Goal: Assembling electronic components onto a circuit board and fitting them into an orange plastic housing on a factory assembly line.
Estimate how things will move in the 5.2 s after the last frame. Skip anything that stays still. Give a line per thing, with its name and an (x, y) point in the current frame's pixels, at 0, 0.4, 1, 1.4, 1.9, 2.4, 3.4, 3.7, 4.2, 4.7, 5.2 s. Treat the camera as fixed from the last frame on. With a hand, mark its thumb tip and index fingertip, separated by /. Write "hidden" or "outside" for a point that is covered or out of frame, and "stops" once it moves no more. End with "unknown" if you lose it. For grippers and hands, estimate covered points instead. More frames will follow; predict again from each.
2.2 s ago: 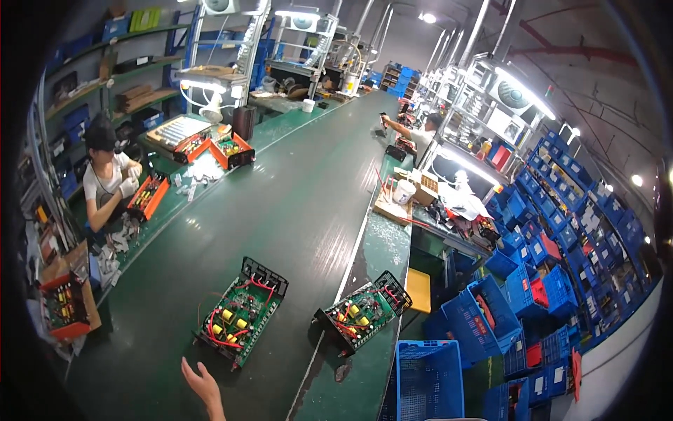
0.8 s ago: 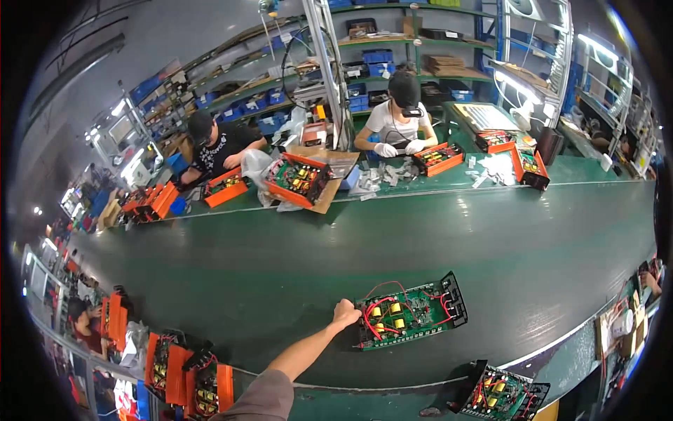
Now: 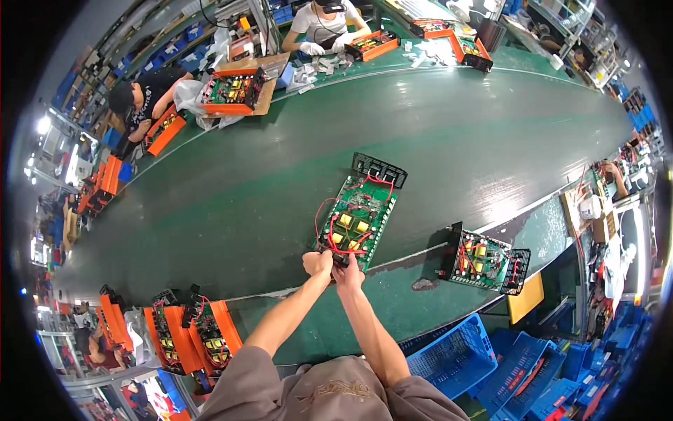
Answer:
green circuit board with black end panels: (361, 214) (369, 240) (395, 287) (381, 285) (390, 286) (387, 289) (388, 305) (387, 310) stops
left hand: (327, 254)/(327, 261) (351, 290)/(350, 299) (378, 335)/(377, 337) (329, 339)/(334, 335) (305, 324)/(309, 321) (293, 316)/(296, 314) (298, 330)/(302, 329) (306, 329)/(311, 328) (351, 357)/(356, 357) outside outside
right hand: (353, 255)/(347, 259) (371, 293)/(370, 292) (407, 332)/(400, 332) (381, 335)/(381, 336) (378, 330)/(383, 330) (375, 330)/(377, 329) (387, 346)/(400, 344) (385, 349)/(397, 347) (364, 385)/(373, 382) outside outside

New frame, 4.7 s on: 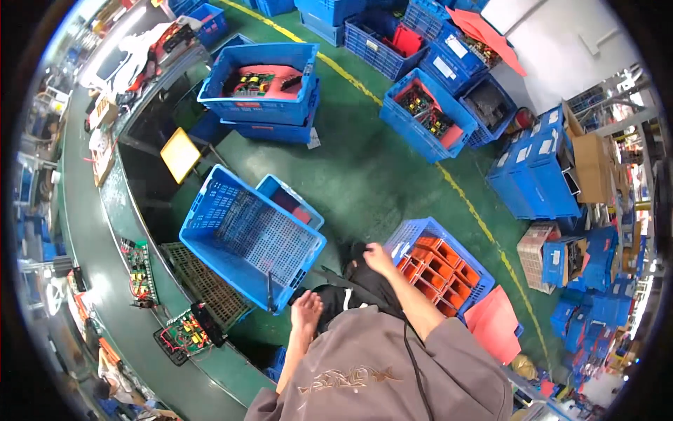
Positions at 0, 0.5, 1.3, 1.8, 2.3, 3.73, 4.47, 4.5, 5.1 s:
green circuit board with black end panels: (139, 273) (139, 273) (139, 273) (139, 273) (139, 273) (139, 273) (141, 257) (141, 257) (144, 250)
left hand: (306, 291)/(313, 288) (343, 244)/(349, 243) (319, 156)/(322, 154) (282, 164)/(284, 162) (245, 150)/(248, 149) (189, 184)/(190, 182) (150, 296)/(159, 302) (150, 296)/(159, 301) (157, 287)/(166, 287)
right hand: (373, 252)/(375, 246) (434, 266)/(431, 268) outside outside outside (88, 95)/(93, 96) (141, 220)/(146, 219) (141, 223)/(146, 222) (138, 218)/(141, 217)

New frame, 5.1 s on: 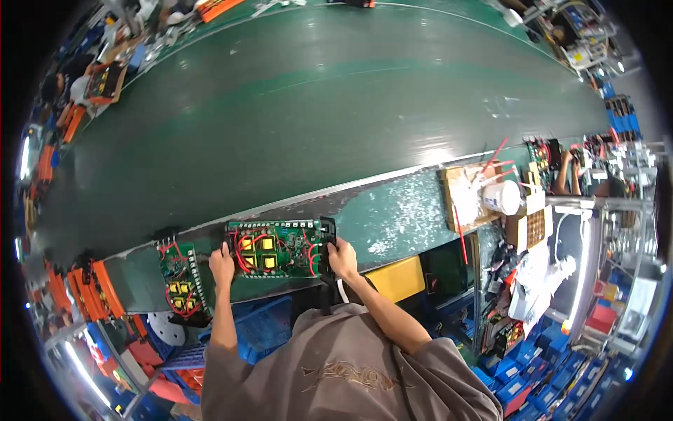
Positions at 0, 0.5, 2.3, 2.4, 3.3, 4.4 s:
green circuit board with black end panels: (280, 248) (366, 226) (371, 221) stops
left hand: (228, 242)/(228, 252) (326, 261)/(322, 269) (334, 291)/(334, 290) (341, 303)/(338, 299) (309, 307)/(305, 305) (329, 249)/(310, 232)
right hand: (332, 244)/(333, 242) (415, 206)/(417, 202) (424, 245)/(424, 240) (410, 251)/(409, 246) (411, 265)/(410, 261) (395, 247)/(393, 242)

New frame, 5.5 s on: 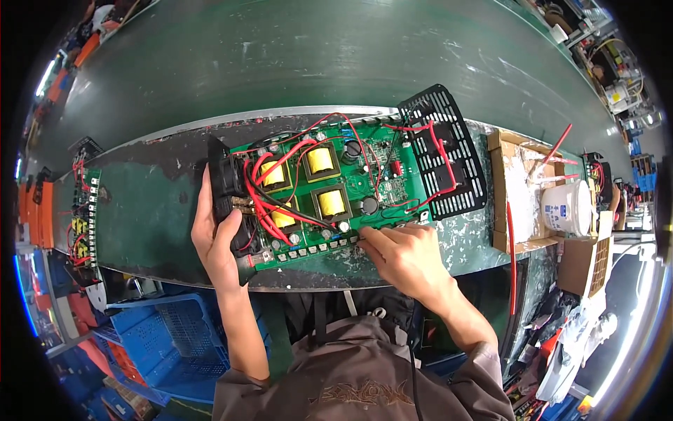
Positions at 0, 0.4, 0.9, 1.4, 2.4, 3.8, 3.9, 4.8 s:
right hand: (365, 245)/(369, 235) (364, 246)/(369, 240) (367, 240)/(373, 236) (419, 237)/(424, 217) (429, 239)/(431, 220) (347, 122)/(335, 125) (368, 111)/(345, 108) (362, 125)/(358, 126)

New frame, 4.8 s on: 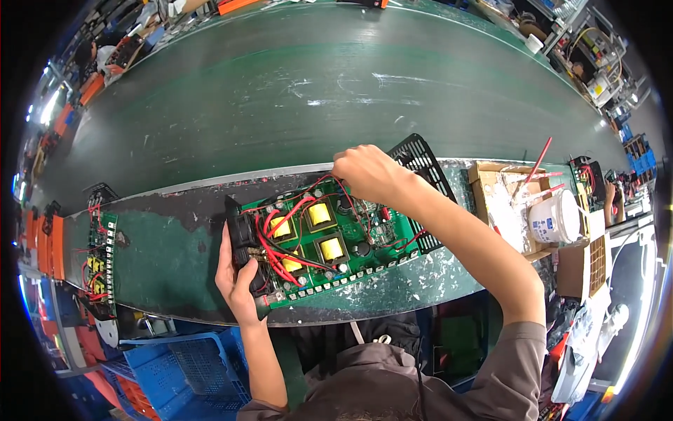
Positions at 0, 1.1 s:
right hand: (352, 177)/(349, 178) (379, 169)/(378, 167)

